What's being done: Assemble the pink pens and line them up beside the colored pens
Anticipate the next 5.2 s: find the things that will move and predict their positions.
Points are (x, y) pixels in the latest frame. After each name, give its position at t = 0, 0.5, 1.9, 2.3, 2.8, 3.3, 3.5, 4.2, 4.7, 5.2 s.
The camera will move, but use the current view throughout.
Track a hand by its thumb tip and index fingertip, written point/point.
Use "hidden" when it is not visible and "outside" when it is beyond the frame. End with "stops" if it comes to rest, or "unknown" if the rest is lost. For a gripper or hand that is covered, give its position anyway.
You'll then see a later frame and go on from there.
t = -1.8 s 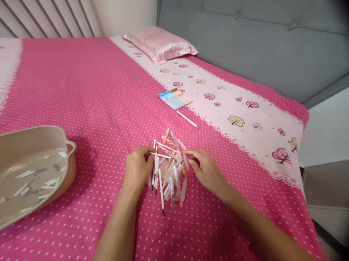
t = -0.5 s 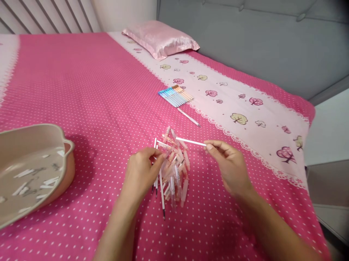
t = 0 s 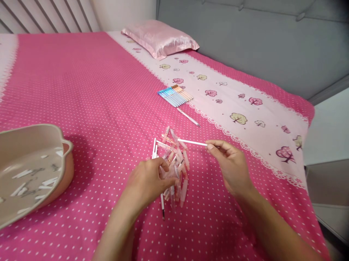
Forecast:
white pen refill: (193, 143) (194, 151) (187, 150) (182, 152) (180, 153) (192, 142) (193, 143) (193, 147) (211, 138) (223, 141)
left hand: (175, 178)/(167, 176) (151, 156)/(153, 157) (164, 158)/(172, 160) (167, 159)/(172, 160) (168, 159)/(173, 159) (170, 156)/(175, 156) (177, 159)/(185, 155) (188, 166)/(192, 169) (180, 157)/(183, 154) (185, 163)/(187, 160)
right hand: (208, 145)/(206, 142) (204, 154)/(203, 153) (193, 159)/(189, 164) (186, 160)/(184, 166) (185, 161)/(182, 166) (193, 153)/(192, 159) (193, 153)/(193, 160) (194, 156)/(191, 166) (204, 149)/(200, 148) (214, 145)/(236, 122)

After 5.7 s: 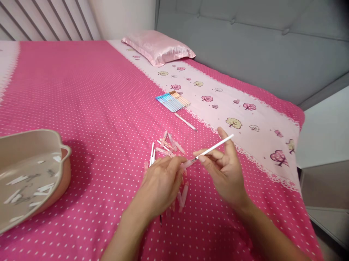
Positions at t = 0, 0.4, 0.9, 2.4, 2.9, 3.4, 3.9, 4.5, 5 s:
white pen refill: (214, 146) (220, 147) (220, 149) (137, 144) (138, 157) (134, 155) (152, 155) (166, 158) (183, 161)
pink pen grip section: (188, 164) (191, 167) (191, 169) (136, 152) (141, 156) (147, 161) (153, 166) (164, 170) hidden
translucent pink pen barrel: hidden (145, 176) (145, 176) (145, 176) (145, 176) (142, 170) (178, 169) (195, 165) (211, 149)
left hand: (184, 169)/(187, 165) (187, 173)/(193, 171) (190, 173)/(195, 174) (139, 155)/(142, 158) (147, 163)/(134, 177) (149, 166)/(142, 174) (182, 162)/(174, 164) (190, 165)/(187, 171) (178, 169)/(183, 177)
right hand: (200, 155)/(221, 129) (207, 155)/(230, 125) (211, 158)/(240, 128) (194, 166)/(193, 144) (188, 168)/(183, 155) (188, 168)/(185, 153) (180, 183)/(185, 154) (194, 169)/(190, 163) (214, 147)/(208, 147)

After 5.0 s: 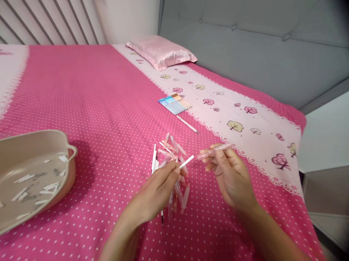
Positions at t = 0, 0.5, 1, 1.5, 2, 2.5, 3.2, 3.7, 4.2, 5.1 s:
white pen refill: (185, 162) (187, 164) (191, 165) (191, 166) (192, 166) (186, 165) (157, 147) (157, 146) (158, 146) (147, 149)
pink pen grip section: hidden hidden hidden hidden hidden (177, 172) (153, 155) (153, 155) (154, 154) hidden
translucent pink pen barrel: (214, 151) (213, 151) (208, 154) (205, 156) (205, 156) (221, 147) (186, 165) hidden hidden hidden
left hand: (181, 170)/(186, 179) (181, 172)/(185, 180) (183, 171)/(184, 184) (186, 175)/(191, 183) (184, 173)/(189, 181) (178, 172)/(183, 179) (157, 154)/(159, 154) (156, 154)/(159, 154) (157, 154)/(160, 153) (150, 160)/(150, 160)
right hand: (216, 149)/(210, 149) (215, 150)/(209, 150) (208, 155)/(201, 153) (195, 164)/(195, 156) (196, 164)/(195, 155) (212, 151)/(212, 145) (190, 170)/(188, 161) (174, 195)/(174, 175) (187, 170)/(184, 164) (191, 172)/(184, 172)

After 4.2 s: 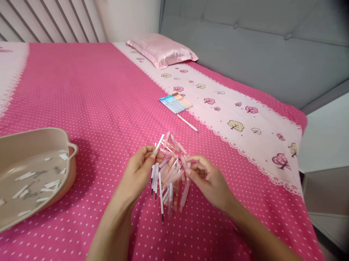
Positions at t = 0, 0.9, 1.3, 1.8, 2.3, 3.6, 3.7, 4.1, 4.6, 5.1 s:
white pen refill: (159, 145) (147, 148) (154, 156) (158, 162) (158, 161) (158, 156) (159, 157) (155, 156) (168, 162) (180, 161)
pink pen grip section: (155, 153) hidden hidden hidden hidden hidden hidden hidden (163, 168) (175, 168)
pale lilac-pink pen barrel: hidden hidden hidden hidden hidden hidden hidden (171, 155) (191, 167) (204, 149)
left hand: (157, 153)/(161, 152) (150, 158)/(150, 159) (161, 166)/(161, 167) (162, 175)/(162, 171) (164, 173)/(161, 174) (157, 162)/(159, 165) (158, 163)/(158, 167) (162, 161)/(161, 164) (182, 168)/(188, 168) (179, 171)/(181, 176)
right hand: (187, 169)/(185, 163) (191, 171)/(185, 170) (190, 171)/(185, 171) (190, 173)/(185, 171) (190, 174)/(184, 172) (189, 174)/(184, 169) (190, 173)/(184, 170) (190, 169)/(185, 165) (200, 162)/(183, 163) (206, 152)/(199, 149)

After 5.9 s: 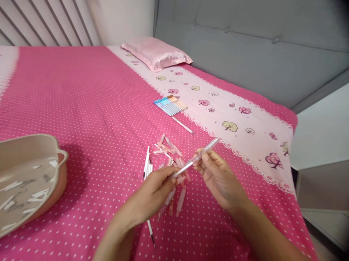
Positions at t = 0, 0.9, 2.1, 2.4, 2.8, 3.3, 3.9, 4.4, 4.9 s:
pale lilac-pink pen barrel: (206, 150) (196, 158) (196, 159) (197, 159) (198, 162) (199, 161) (203, 164) (199, 160) (200, 162)
right hand: (202, 154)/(198, 154) (190, 166)/(187, 161) (190, 168)/(191, 147) (190, 166)/(189, 152) (189, 168)/(189, 154) (189, 169)/(185, 155) (189, 169)/(189, 156) (191, 167)/(190, 151) (189, 170)/(189, 153)

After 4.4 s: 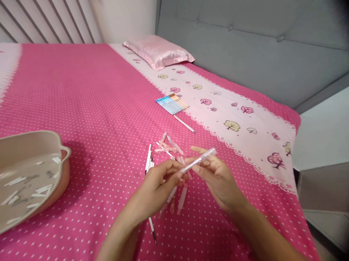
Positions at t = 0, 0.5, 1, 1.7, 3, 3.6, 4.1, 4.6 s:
pink pen grip section: (182, 172) (181, 172) (181, 172) (183, 171) (188, 176) (188, 174) (179, 168) (182, 165)
pale lilac-pink pen barrel: (201, 158) (202, 160) (201, 159) (201, 159) (203, 160) (197, 155) (160, 150) (164, 148)
left hand: (186, 174)/(188, 176) (186, 174)/(188, 174) (186, 174)/(187, 174) (186, 173)/(188, 175) (191, 180)/(193, 187) (197, 182)/(193, 179) (186, 165)/(177, 160) (182, 164)/(178, 159)
right hand: (193, 165)/(192, 149) (191, 168)/(191, 151) (192, 166)/(191, 153) (191, 167)/(190, 150) (191, 170)/(189, 159) (189, 167)/(187, 157) (181, 174)/(181, 166) (185, 169)/(181, 163)

